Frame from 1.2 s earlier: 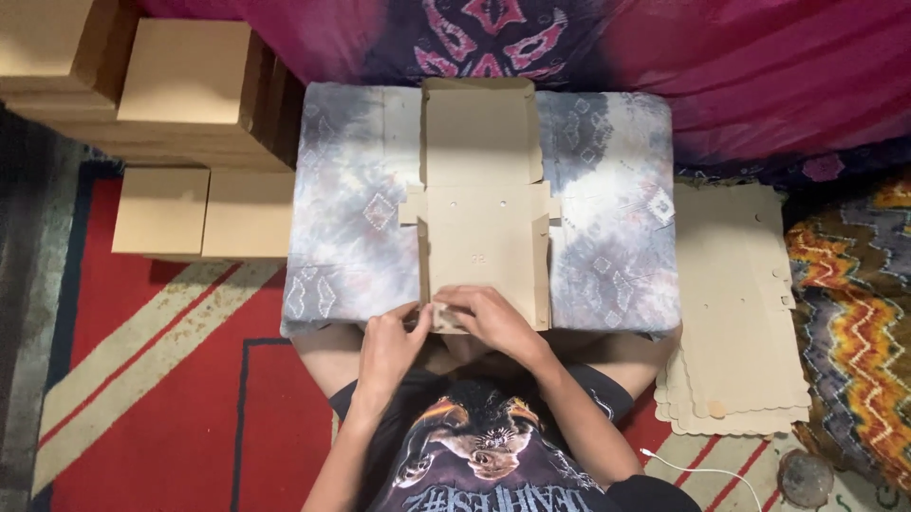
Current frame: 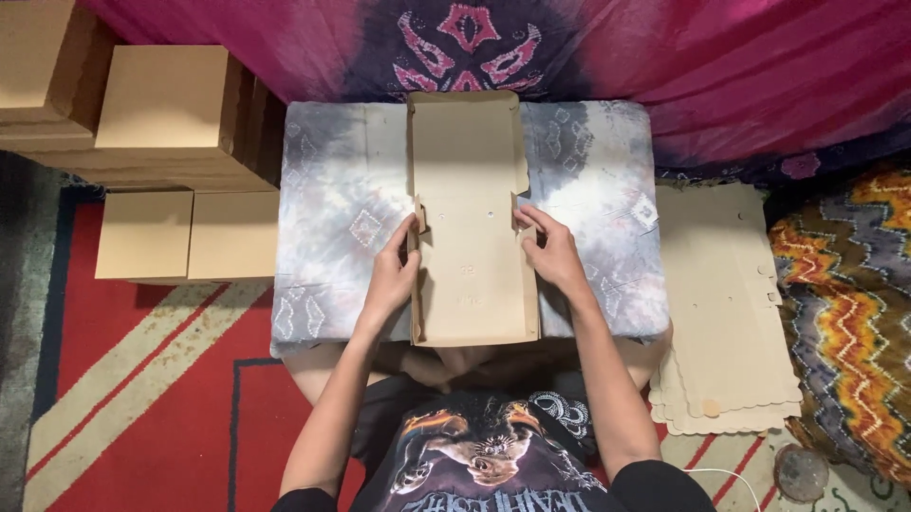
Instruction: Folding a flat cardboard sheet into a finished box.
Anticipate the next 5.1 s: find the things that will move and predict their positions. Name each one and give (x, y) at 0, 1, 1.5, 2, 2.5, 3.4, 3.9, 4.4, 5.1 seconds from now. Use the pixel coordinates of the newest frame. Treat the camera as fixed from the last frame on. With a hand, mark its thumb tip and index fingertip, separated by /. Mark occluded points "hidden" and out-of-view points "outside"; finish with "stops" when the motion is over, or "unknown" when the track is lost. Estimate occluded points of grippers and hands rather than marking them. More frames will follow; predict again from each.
brown cardboard box blank with lid: (470, 219) (472, 223) (469, 225) (469, 230) (469, 238) stops
left hand: (414, 260)/(413, 215) (494, 203)/(493, 198) (510, 196)/(504, 203) (511, 206)/(510, 215) (520, 244)/(519, 243) (516, 249)/(516, 253) (521, 250)/(517, 239) (514, 249)/(513, 233) (399, 253)/(375, 227)
right hand: (529, 244)/(522, 205) (530, 237)/(536, 210) (528, 239)/(536, 221) (529, 237)/(539, 224) (527, 239)/(538, 228) (522, 241)/(534, 231) (517, 232)/(519, 233) (520, 249)/(518, 236) (459, 256)/(449, 232)

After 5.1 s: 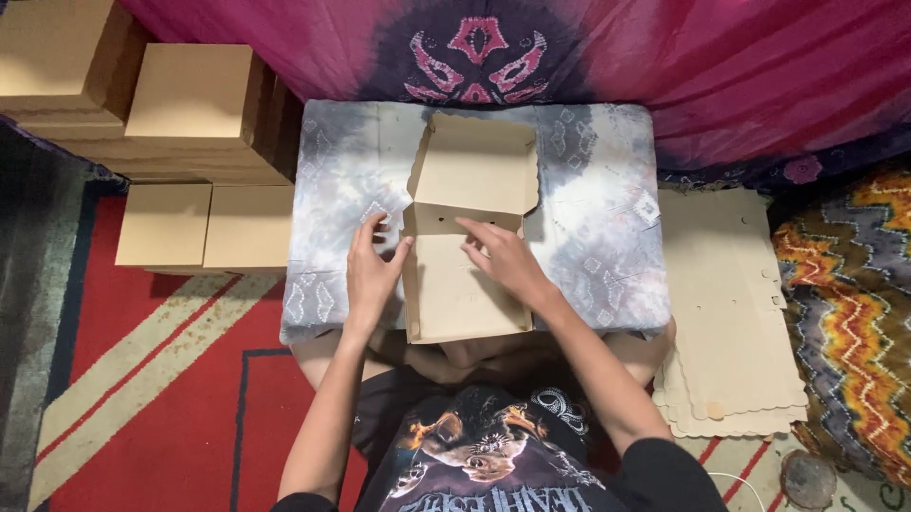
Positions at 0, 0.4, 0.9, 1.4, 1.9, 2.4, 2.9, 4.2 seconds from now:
left hand: (408, 241)/(386, 216) (403, 246)/(397, 236) (399, 242)/(392, 231) (407, 235)/(398, 227) stops
right hand: (466, 247)/(457, 223) (439, 228)/(410, 202) (420, 219)/(414, 215) (420, 239)/(420, 228) (424, 247)/(420, 240) (418, 241)/(416, 227) (421, 237)/(419, 236) (424, 246)/(422, 243)

